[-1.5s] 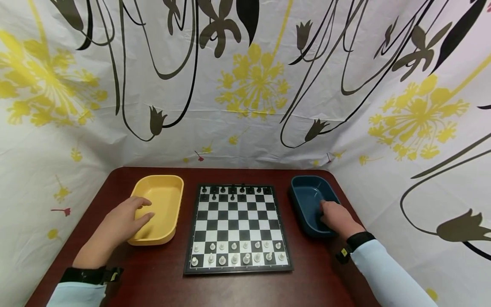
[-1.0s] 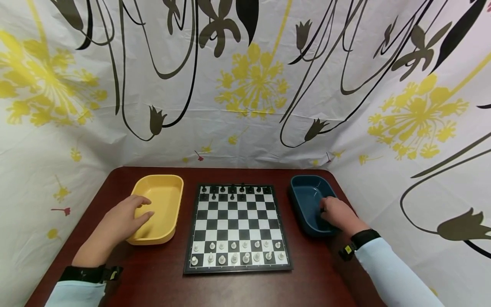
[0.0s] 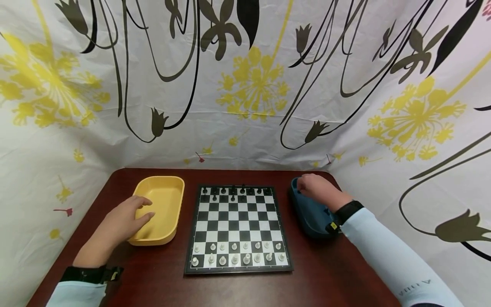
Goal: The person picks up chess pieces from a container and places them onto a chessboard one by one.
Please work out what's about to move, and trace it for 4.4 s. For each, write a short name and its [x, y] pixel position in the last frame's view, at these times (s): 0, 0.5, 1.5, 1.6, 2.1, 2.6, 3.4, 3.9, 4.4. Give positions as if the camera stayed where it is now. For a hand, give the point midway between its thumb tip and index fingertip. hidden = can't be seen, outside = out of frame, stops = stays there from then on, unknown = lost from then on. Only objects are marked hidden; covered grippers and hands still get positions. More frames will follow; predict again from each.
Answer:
black chess pawn: [298, 191] [259, 190] [249, 198] stops
right hand: [303, 192] [265, 191] [254, 198] [254, 199] [263, 195] [310, 201] [315, 223] [313, 226] [318, 225]

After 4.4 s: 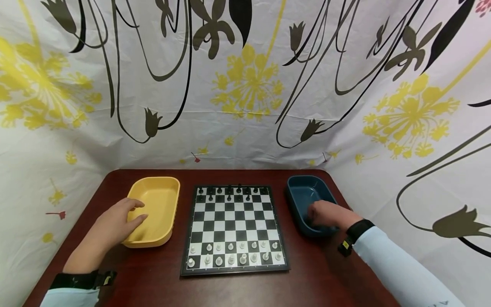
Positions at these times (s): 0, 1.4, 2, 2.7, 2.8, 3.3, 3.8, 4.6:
black chess pawn: hidden hidden hidden [319, 202] [315, 199] [274, 191] [258, 194] [259, 196]
left hand: [146, 214] [145, 213] [145, 213] [146, 213] [148, 213] [161, 209] stops
right hand: [315, 224] [321, 212] [322, 211] [321, 202] [318, 201] [278, 192] [261, 196] [263, 196]

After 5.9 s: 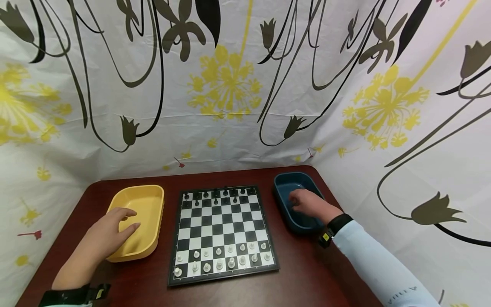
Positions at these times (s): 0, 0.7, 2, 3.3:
black chess pawn: hidden hidden [294, 199] [251, 196]
right hand: [293, 206] [289, 209] [296, 198] [252, 196]

